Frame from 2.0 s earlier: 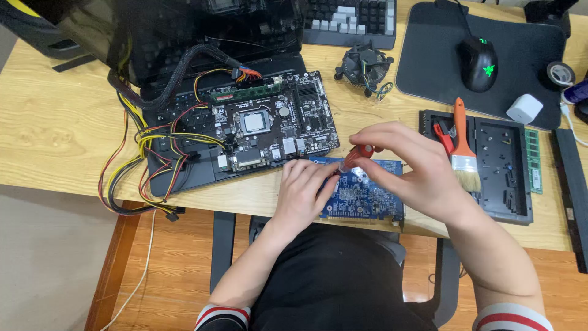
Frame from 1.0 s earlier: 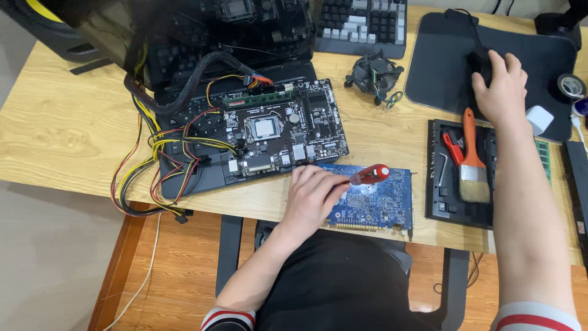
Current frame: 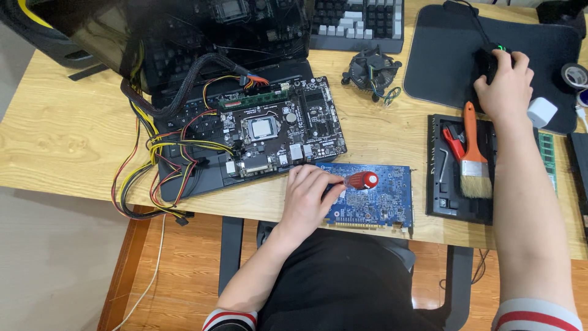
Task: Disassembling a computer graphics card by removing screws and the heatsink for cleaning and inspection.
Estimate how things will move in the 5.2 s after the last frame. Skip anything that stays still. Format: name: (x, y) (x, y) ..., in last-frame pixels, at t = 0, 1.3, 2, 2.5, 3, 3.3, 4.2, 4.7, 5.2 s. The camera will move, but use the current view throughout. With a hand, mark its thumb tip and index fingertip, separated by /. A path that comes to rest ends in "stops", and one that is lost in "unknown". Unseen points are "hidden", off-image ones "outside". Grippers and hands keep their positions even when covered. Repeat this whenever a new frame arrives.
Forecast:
red-handled screwdriver: (360, 180) (350, 169) (351, 170) (354, 172) (346, 173) (346, 169) (346, 160) (347, 158) (343, 163)
left hand: (345, 188)/(338, 181) (340, 183)/(333, 178) (339, 183)/(333, 178) (340, 182)/(335, 176) (338, 183)/(335, 174) stops

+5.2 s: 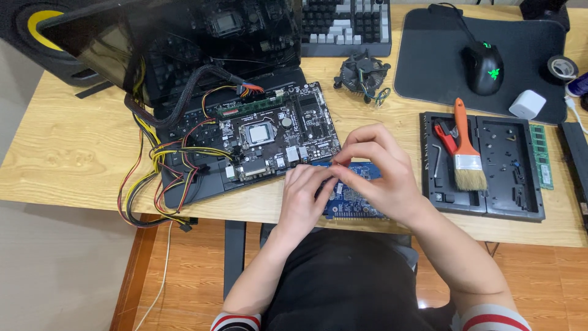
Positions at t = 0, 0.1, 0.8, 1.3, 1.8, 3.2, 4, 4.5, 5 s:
red-handled screwdriver: (338, 164) (338, 165) (351, 160) (339, 159) (336, 155) (340, 153) (343, 155) (336, 153) (338, 162)
right hand: (334, 172)/(340, 155) (336, 168)/(341, 153) (333, 168)/(339, 132) (333, 173)/(336, 149) (339, 165)/(340, 142) (328, 170)/(329, 141) stops

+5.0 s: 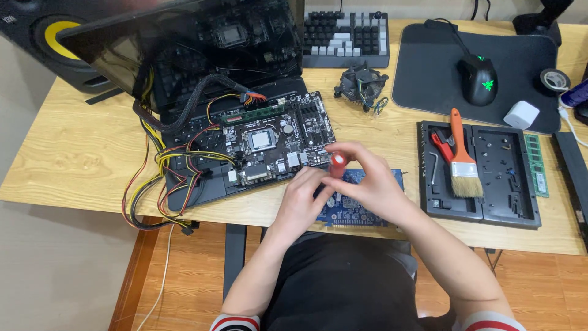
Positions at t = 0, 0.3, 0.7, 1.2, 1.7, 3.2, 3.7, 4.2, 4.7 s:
red-handled screwdriver: (337, 166) (336, 163) (334, 161) (338, 160) (385, 155) (512, 167) (491, 172) (404, 186) (395, 192)
left hand: (333, 187)/(328, 178) (333, 187)/(331, 176) (334, 188)/(330, 180) (333, 193)/(333, 183) (333, 187)/(327, 183) (332, 180)/(336, 169) (357, 216)/(357, 194) (355, 228)/(360, 206) (355, 226)/(361, 205)
right hand: (328, 183)/(329, 147) (330, 183)/(330, 146) (330, 180)/(333, 147) (336, 179)/(336, 146) (371, 167)/(365, 144) (496, 171)/(506, 165) (477, 171)/(467, 169) (391, 189)/(390, 186) (373, 202)/(382, 189)

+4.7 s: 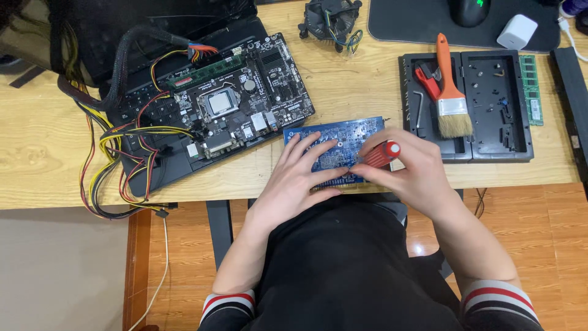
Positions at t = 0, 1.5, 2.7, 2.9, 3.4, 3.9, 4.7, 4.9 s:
red-handled screwdriver: (379, 156) (358, 156) (361, 159) stops
left hand: (339, 195)/(344, 172) (344, 180)/(342, 169) (349, 182)/(349, 167) stops
right hand: (355, 169)/(364, 154) (354, 179)/(356, 143) (356, 179)/(355, 142) (350, 184)/(349, 147) (355, 181)/(358, 139) (355, 181)/(359, 146) (352, 182)/(364, 139) (355, 181)/(366, 140)

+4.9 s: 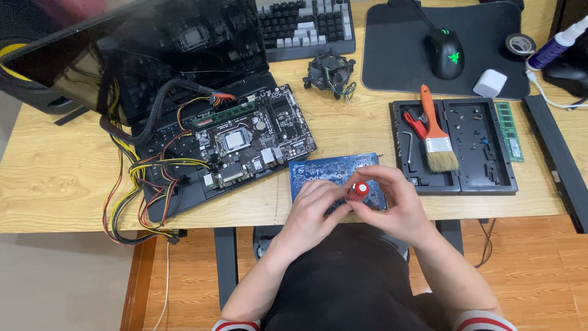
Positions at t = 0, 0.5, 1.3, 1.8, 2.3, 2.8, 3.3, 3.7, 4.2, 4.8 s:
red-handled screwdriver: (357, 191) (358, 193) (364, 188) (360, 197) (357, 197) (356, 198) (366, 192) (368, 184) (359, 190) (357, 196)
right hand: (352, 208)/(360, 171) (353, 207)/(355, 178) (364, 196)/(365, 172) (359, 208)/(345, 182) (355, 199)/(349, 171) (355, 205)/(345, 178) (362, 208)/(338, 175) (355, 196)/(361, 171) (358, 194)/(362, 172) (358, 206)/(347, 183)

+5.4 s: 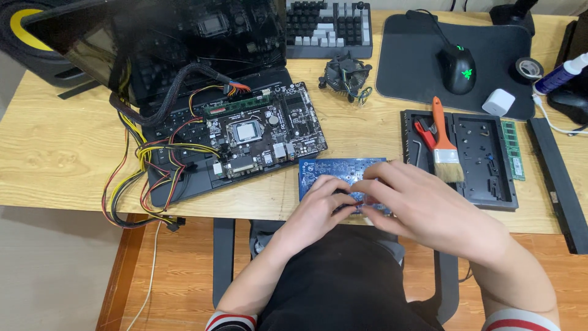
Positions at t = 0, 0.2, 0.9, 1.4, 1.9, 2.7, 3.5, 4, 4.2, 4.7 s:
red-handled screwdriver: (367, 200) (371, 195) (367, 202) (366, 210) (397, 200) hidden (509, 165) (449, 123) (428, 124) (421, 139)
left hand: (353, 213)/(354, 202) (354, 212)/(353, 204) (355, 213)/(354, 203) (357, 214)/(353, 206) (358, 213)/(354, 204) (344, 202)/(340, 198) (317, 180)/(319, 174) (314, 187)/(315, 175) (314, 188)/(314, 176) (284, 190)/(291, 179)
right hand: (365, 212)/(358, 184) (368, 199)/(369, 170) (367, 207)/(358, 179) (372, 218)/(357, 188) (400, 204)/(382, 183) (351, 213)/(355, 201) (493, 166)/(505, 152) (442, 130)/(456, 102) (420, 131)/(430, 102) (351, 233)/(333, 162)

